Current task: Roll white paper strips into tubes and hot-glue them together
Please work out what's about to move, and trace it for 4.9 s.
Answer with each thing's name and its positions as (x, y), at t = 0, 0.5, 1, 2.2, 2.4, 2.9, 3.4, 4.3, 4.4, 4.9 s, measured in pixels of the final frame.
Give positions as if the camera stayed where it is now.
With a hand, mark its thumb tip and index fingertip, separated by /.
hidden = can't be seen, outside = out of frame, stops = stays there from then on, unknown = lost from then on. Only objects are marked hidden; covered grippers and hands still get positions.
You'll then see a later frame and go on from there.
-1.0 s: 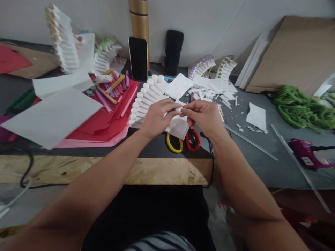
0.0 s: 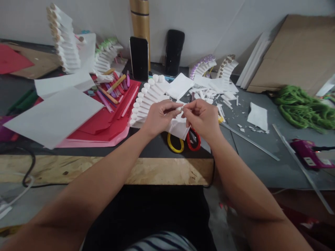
left hand: (183, 111)/(185, 107) (181, 111)/(182, 109) (182, 110)/(181, 109) (182, 113)/(178, 112) (181, 113)/(176, 113) (181, 113)/(186, 105) (181, 109)/(182, 108) (180, 116)/(186, 112) (180, 116)/(186, 112) (183, 114)/(183, 110)

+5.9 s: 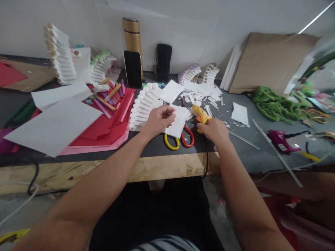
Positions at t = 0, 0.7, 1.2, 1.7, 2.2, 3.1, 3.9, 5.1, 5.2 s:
yellow hot glue gun: (202, 116) (218, 106) (215, 113) (202, 118) (202, 118) (202, 119) (203, 118) (209, 115) (209, 115)
left hand: (176, 117)/(176, 114) (176, 110)/(174, 110) (174, 111)/(173, 110) (177, 112)/(176, 111) stops
right hand: (198, 124)/(204, 129) (208, 116)/(213, 113) (203, 122)/(203, 121) (192, 125)/(191, 127) (193, 125)/(193, 127) (192, 126)/(193, 128) (193, 124)/(194, 128) (201, 119)/(205, 129) (200, 116)/(203, 126)

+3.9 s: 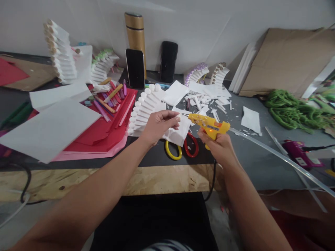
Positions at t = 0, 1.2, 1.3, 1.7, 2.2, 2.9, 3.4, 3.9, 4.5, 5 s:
right hand: (198, 132)/(198, 135) (207, 126)/(212, 137) (206, 123)/(209, 134) (186, 115)/(184, 114) (187, 119)/(188, 118) (186, 119)/(187, 120) (186, 120)/(186, 121) (186, 121)/(184, 122) (184, 122)/(180, 122) (183, 125)/(179, 122)

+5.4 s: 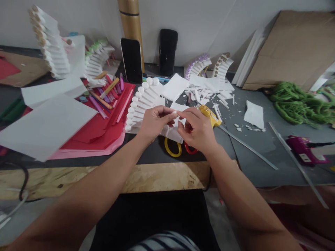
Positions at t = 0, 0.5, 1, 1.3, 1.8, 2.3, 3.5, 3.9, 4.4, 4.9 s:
right hand: (181, 124)/(175, 116) (178, 125)/(171, 112) (189, 116)/(190, 111) (186, 118)/(189, 110) (183, 123)/(182, 112) (184, 122)/(183, 109) (187, 114)/(191, 105) (191, 106)/(193, 113) (191, 106)/(193, 113) (192, 106)/(193, 108)

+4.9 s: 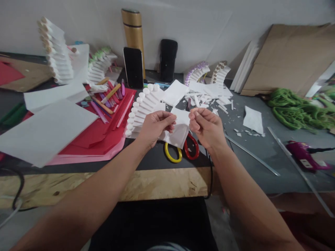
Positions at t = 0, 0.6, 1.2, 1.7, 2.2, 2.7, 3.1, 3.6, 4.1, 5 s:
scissors with red and yellow handles: (182, 148) (182, 148) (182, 148) (182, 148) (182, 148) (182, 148) (182, 148) (180, 148) (181, 143) (208, 111)
left hand: (178, 116)/(175, 119) (177, 116)/(174, 118) (178, 116)/(174, 119) (178, 117)/(175, 118) (182, 123)/(181, 118) (179, 117)/(180, 115) (182, 119)/(180, 121) (181, 120)/(179, 119) (177, 119)/(176, 118) (176, 115)/(178, 111)
right hand: (193, 112)/(193, 113) (194, 114)/(194, 109) (198, 111)/(197, 110) (197, 108)/(196, 110) (203, 106)/(206, 115) (192, 112)/(188, 111) (181, 121)/(180, 117) (186, 146)/(188, 145) (182, 144)/(185, 134) (197, 125)/(202, 109)

